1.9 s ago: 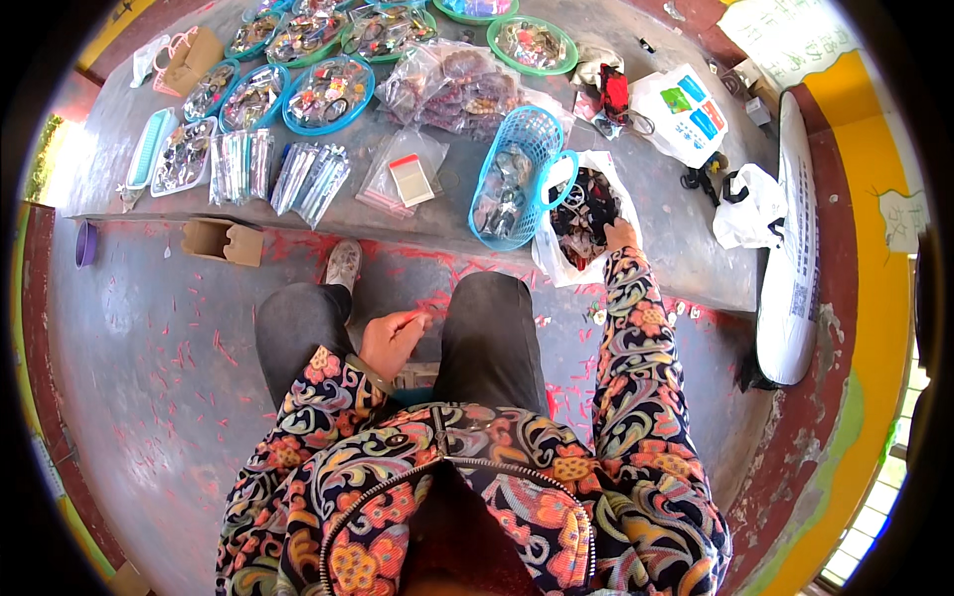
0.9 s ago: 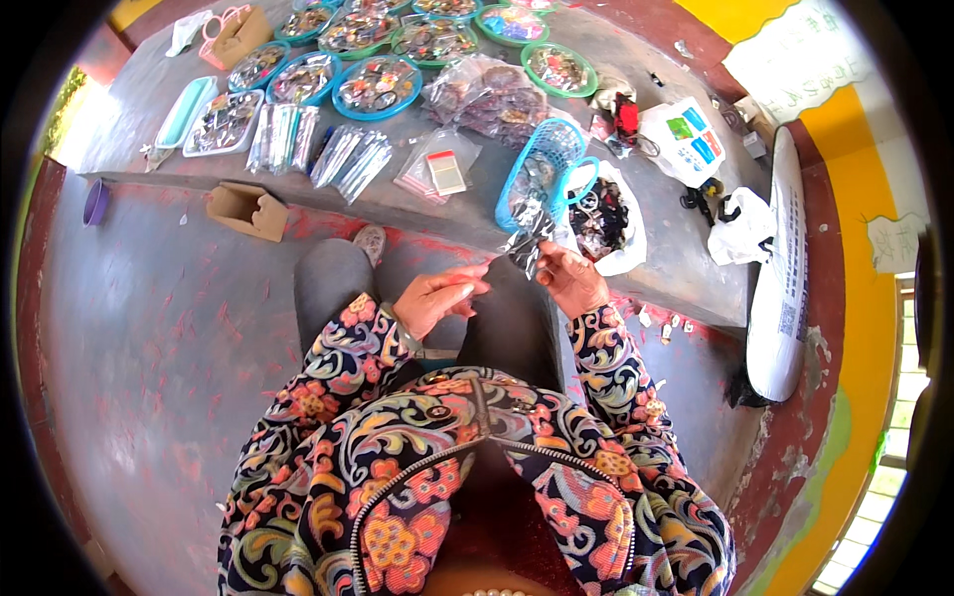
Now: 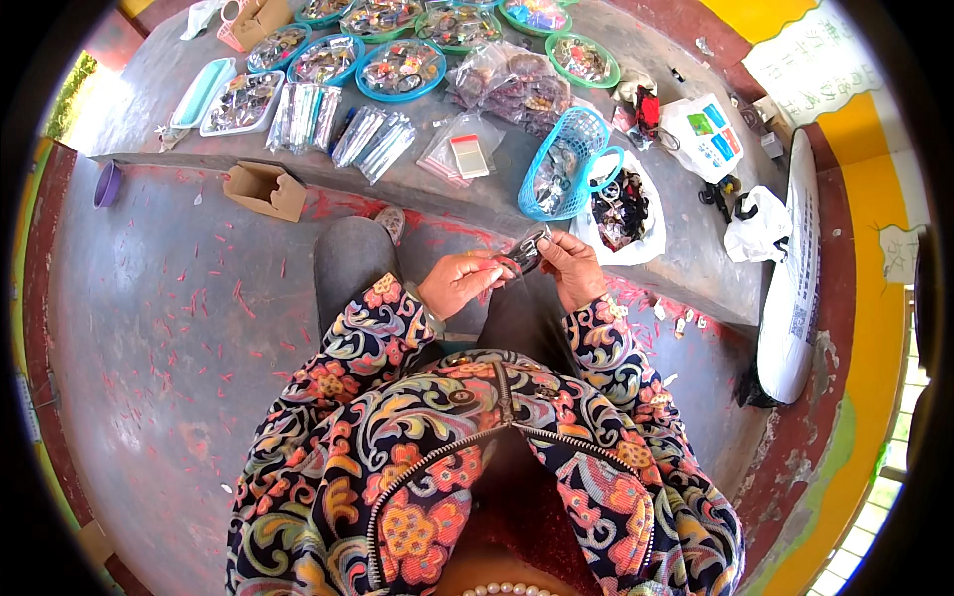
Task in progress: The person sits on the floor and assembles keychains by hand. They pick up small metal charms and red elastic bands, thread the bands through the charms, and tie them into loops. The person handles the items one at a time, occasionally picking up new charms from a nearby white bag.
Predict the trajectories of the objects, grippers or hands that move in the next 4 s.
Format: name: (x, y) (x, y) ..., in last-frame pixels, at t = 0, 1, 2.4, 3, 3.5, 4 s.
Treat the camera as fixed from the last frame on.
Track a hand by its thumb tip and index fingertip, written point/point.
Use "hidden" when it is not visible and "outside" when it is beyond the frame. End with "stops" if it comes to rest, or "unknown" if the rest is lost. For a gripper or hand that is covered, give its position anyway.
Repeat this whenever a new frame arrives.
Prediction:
dark hair tie in clear packet: (526, 250) (551, 198) stops
small clear plastic pouch: (489, 280) (480, 261) (480, 268) (488, 271) stops
left hand: (496, 273)/(508, 276) (478, 264)/(490, 269) (481, 269)/(489, 276) (487, 270)/(494, 280) stops
right hand: (543, 244)/(541, 241) (569, 206)/(571, 210) (639, 253)/(639, 247) (600, 272)/(594, 267) (593, 267)/(589, 262) (598, 253)/(599, 250)

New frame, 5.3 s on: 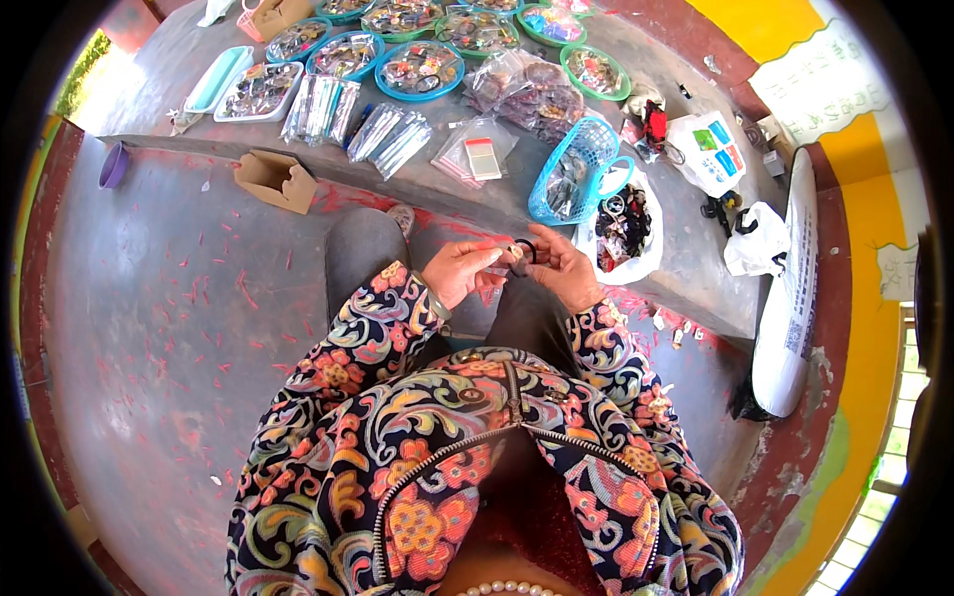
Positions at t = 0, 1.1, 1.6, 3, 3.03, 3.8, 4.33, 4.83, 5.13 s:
small clear plastic pouch: (489, 279) (492, 270) (499, 271) (496, 281) (496, 281) (499, 264) stops
black elastic hair tie with charm: (522, 253) (533, 251) (520, 262) (513, 271) (513, 271) (500, 289) (502, 280) stops
left hand: (491, 250)/(508, 250) (496, 260)/(501, 269) (501, 275)/(502, 273) (501, 262)/(514, 268) (500, 262)/(514, 269) (492, 247)/(510, 253) (489, 241)/(506, 245) stops
right hand: (527, 270)/(530, 231) (545, 261)/(542, 244) (539, 277)/(527, 262) (530, 262)/(530, 253) (529, 262)/(530, 253) (523, 254)/(524, 244) (523, 253)/(520, 252) stops

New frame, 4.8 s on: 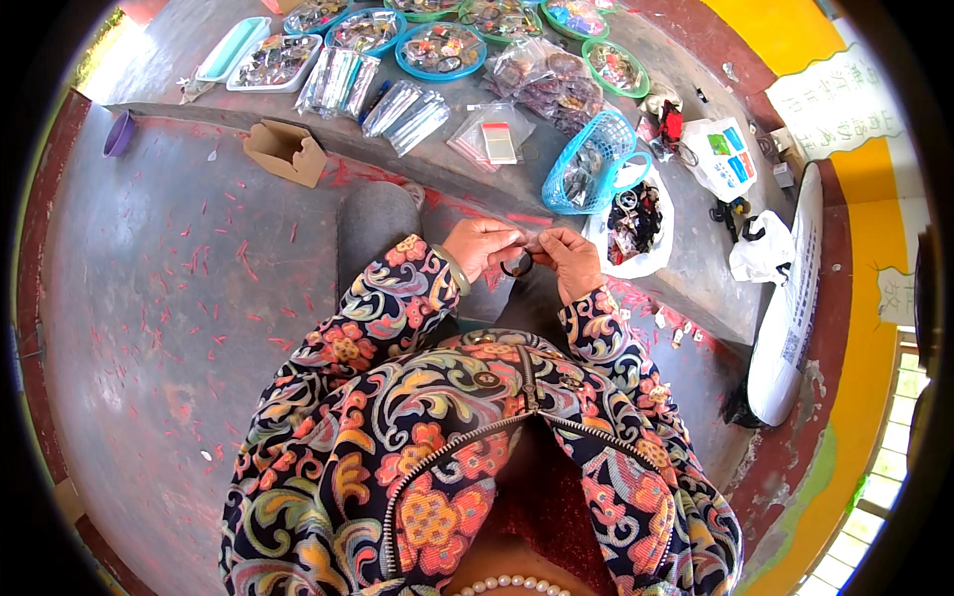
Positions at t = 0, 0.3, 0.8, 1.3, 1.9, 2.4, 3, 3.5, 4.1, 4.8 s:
thin red strip: hidden hidden hidden hidden hidden hidden hidden (524, 238) (524, 239) (613, 264)
left hand: (511, 232)/(520, 232) (510, 229)/(518, 230) (510, 230)/(520, 232) (508, 228)/(520, 233) (517, 251)/(523, 245) (515, 256)/(520, 252) (516, 256)/(521, 252) (513, 245)/(519, 245) (514, 252)/(519, 249) (505, 235)/(515, 238)
right hand: (545, 236)/(539, 238) (541, 237)/(536, 242) (542, 238)/(537, 242) (551, 234)/(551, 233) (529, 243)/(527, 235) (528, 248)/(525, 239) (528, 247)/(529, 247) (534, 244)/(534, 242) (530, 244)/(535, 244) (628, 263)/(625, 264)

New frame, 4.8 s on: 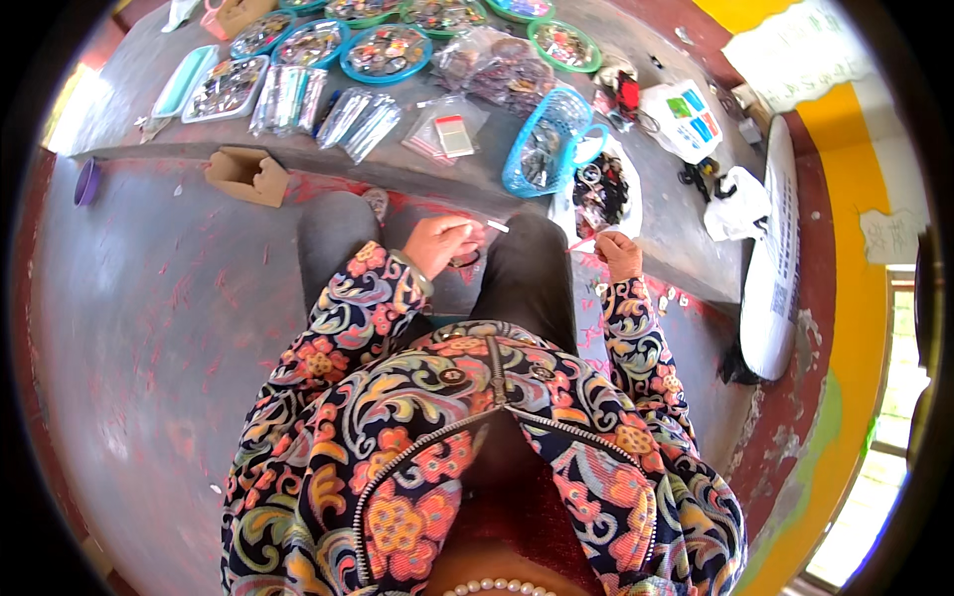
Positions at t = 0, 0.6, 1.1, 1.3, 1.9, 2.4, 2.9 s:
black elastic hair tie with charm: (465, 256) (466, 259) (472, 261) (470, 262) (480, 259) (482, 258) (484, 271)
right hand: (600, 238)/(596, 240) (655, 316)/(651, 309) (670, 311)/(663, 312) (646, 270)/(636, 269) (499, 229)/(497, 226) (499, 233)/(496, 229) (508, 235)/(503, 228)

